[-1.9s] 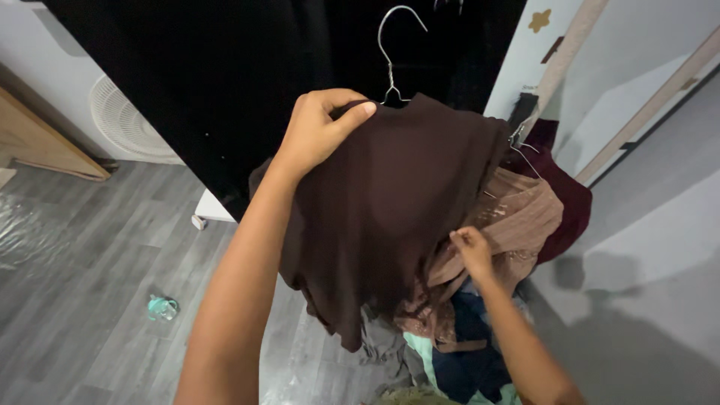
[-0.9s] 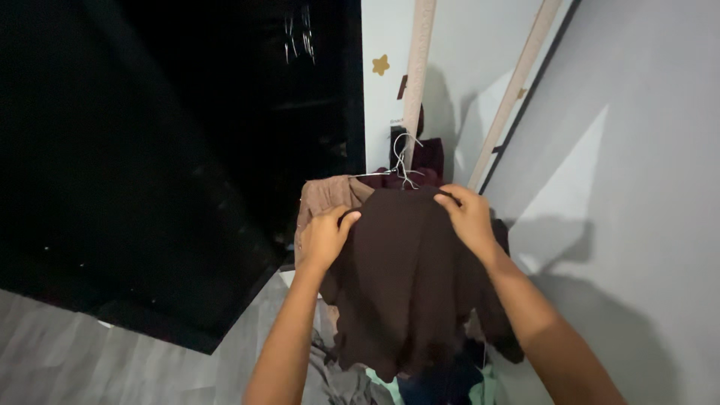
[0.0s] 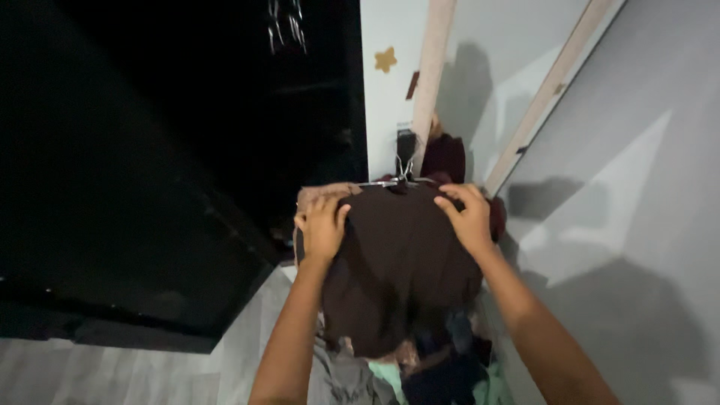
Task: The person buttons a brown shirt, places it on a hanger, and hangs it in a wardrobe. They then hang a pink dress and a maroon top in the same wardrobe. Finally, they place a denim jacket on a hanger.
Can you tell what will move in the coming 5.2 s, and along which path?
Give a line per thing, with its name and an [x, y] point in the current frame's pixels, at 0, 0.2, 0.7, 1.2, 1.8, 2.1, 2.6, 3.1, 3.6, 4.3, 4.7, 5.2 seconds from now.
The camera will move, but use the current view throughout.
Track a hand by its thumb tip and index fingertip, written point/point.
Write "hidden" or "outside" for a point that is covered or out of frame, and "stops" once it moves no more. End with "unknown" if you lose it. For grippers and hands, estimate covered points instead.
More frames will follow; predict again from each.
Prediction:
brown shirt on wire hanger: [394, 264] [395, 269] [386, 254] [399, 242] [388, 238] [393, 234] [404, 266] [413, 275] [412, 273] [408, 264] [405, 276] [396, 271]
left hand: [347, 210]/[341, 197] [332, 236]/[315, 218] [319, 328]/[313, 313] [313, 320]/[305, 294] [321, 307]/[308, 292] [315, 321]/[309, 318] [399, 349]/[408, 352] [421, 379]/[437, 391] [424, 381]/[436, 380] [418, 402]/[420, 399] outside [365, 385]/[362, 382]
right hand: [439, 202]/[446, 191] [469, 216]/[479, 209] [460, 299]/[467, 294] [451, 313]/[458, 316] [463, 323]/[455, 315] [476, 317]/[459, 320] [436, 352]/[429, 340] outside [460, 377]/[446, 379] [417, 372]/[420, 370] outside/[422, 377] [455, 386]/[459, 379]

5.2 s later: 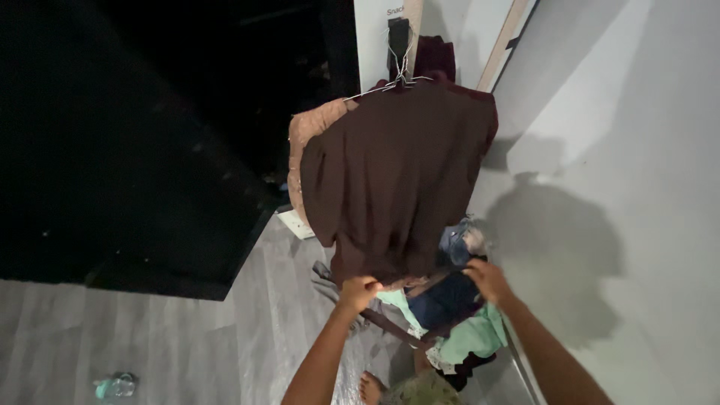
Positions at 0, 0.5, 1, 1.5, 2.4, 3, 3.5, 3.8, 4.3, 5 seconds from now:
brown shirt on wire hanger: [394, 180] [384, 189] [386, 187] [384, 180] [384, 166] [384, 175] [386, 174] stops
left hand: [381, 283]/[378, 282] [327, 270]/[328, 266] [357, 276]/[353, 272] [370, 272]/[371, 275] [374, 240]/[383, 236] [396, 246]/[386, 235] [391, 239]/[393, 239] [383, 231]/[384, 235] [380, 233]/[381, 235] [401, 256]/[396, 248]
right hand: [461, 268]/[464, 262] [472, 257]/[472, 256] [421, 267]/[426, 272] [385, 257]/[395, 232] [424, 236]/[418, 237] [404, 253]/[400, 234] [401, 236]/[404, 237] [396, 254]/[395, 247] [392, 260]/[395, 247] [403, 245]/[397, 230]

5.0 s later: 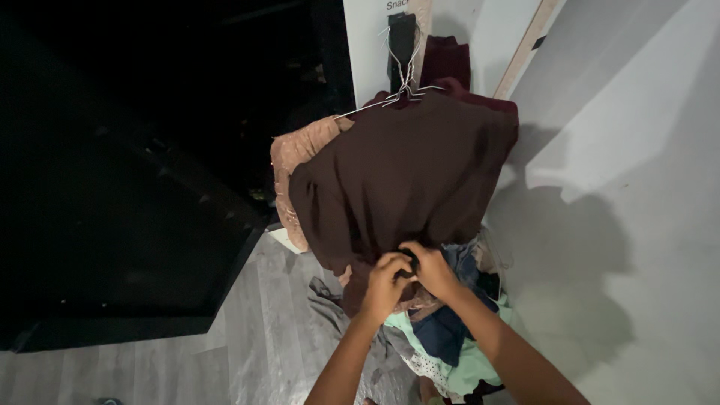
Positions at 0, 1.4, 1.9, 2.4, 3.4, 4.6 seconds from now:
brown shirt on wire hanger: [399, 186] [401, 198] [416, 211] [420, 209] [281, 320] [246, 101]
left hand: [409, 276]/[405, 268] [378, 235]/[370, 219] [369, 149]/[360, 137] [366, 142]/[364, 133] [196, 204]/[198, 168] [297, 245]/[233, 247]
right hand: [411, 261]/[405, 246] [445, 194]/[446, 192] [448, 120]/[451, 110] [446, 113]/[448, 102] [176, 128]/[184, 126] unknown

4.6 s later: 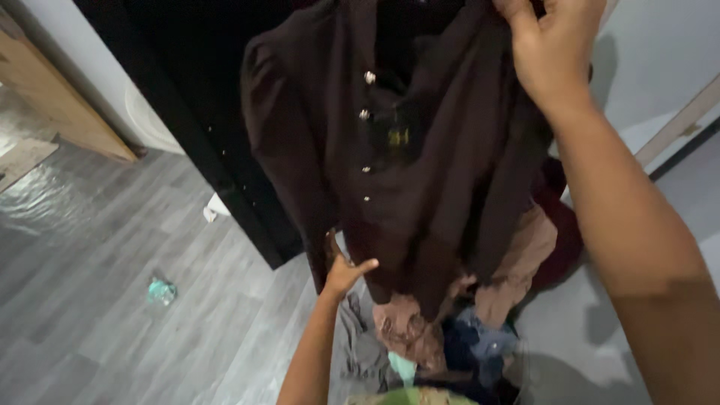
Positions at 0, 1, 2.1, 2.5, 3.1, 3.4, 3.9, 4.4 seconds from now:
brown shirt on wire hanger: [411, 141] [414, 152] [346, 56] [343, 58] [321, 66] [323, 71] [337, 47] [340, 66]
pink embroidered dress on hanger: [495, 281] [495, 281] [495, 281] [495, 281] [495, 281] [495, 281] [495, 281] [408, 177]
left hand: [376, 259]/[330, 229] [390, 215]/[405, 197] [347, 15]/[344, 5] [340, 6]/[358, 13] outside [341, 56]/[334, 41] [352, 132]/[342, 116] [427, 167]/[436, 142]

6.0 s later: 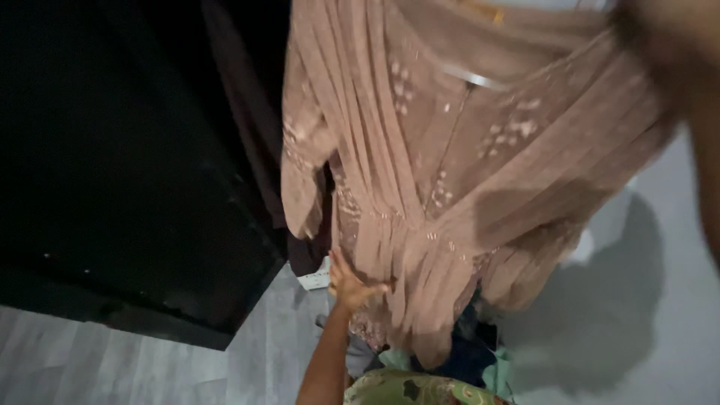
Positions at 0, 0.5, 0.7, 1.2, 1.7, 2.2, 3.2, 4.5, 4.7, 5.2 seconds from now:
pink embroidered dress on hanger: [439, 208] [441, 225] [439, 230] [397, 273] [363, 282] [299, 220] [207, 91] [219, 90] [208, 97] [235, 87]
left hand: [387, 286]/[335, 247] [422, 288]/[406, 274] [383, 268]/[380, 256] [330, 226]/[306, 219] [328, 182]/[336, 174] [267, 102]/[270, 108] [174, 64]/[182, 69] [231, 102]/[217, 89] [258, 94]/[262, 89] [255, 79]/[267, 87]

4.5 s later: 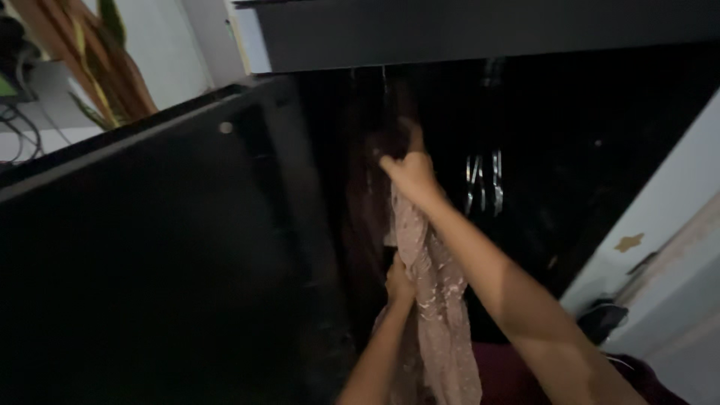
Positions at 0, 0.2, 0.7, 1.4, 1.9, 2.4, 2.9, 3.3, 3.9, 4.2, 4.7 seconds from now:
pink embroidered dress on hanger: [436, 287] [443, 314] [451, 287] [435, 277] [413, 290] [406, 281] [413, 276] [422, 287] [453, 305] [484, 322] [522, 343]
maroon top on wire hanger: [518, 377] [518, 377] [518, 377] [518, 377] [518, 377] [518, 377] [518, 377] [518, 377] outside outside outside
left hand: [413, 269]/[399, 251] [448, 270]/[445, 259] [444, 251]/[447, 254] [430, 307]/[417, 288] [385, 332]/[375, 320] [402, 298]/[378, 301] [400, 314]/[367, 305] [444, 390]/[411, 366] outside outside/[508, 382] outside
right hand: [382, 157]/[407, 119] [398, 228]/[422, 185] [461, 348]/[474, 313] [413, 337]/[416, 324] [432, 301]/[433, 289] [387, 305]/[382, 300] [421, 327]/[413, 314] [688, 364]/[684, 351] [688, 373]/[686, 369] [716, 394]/[714, 388] outside

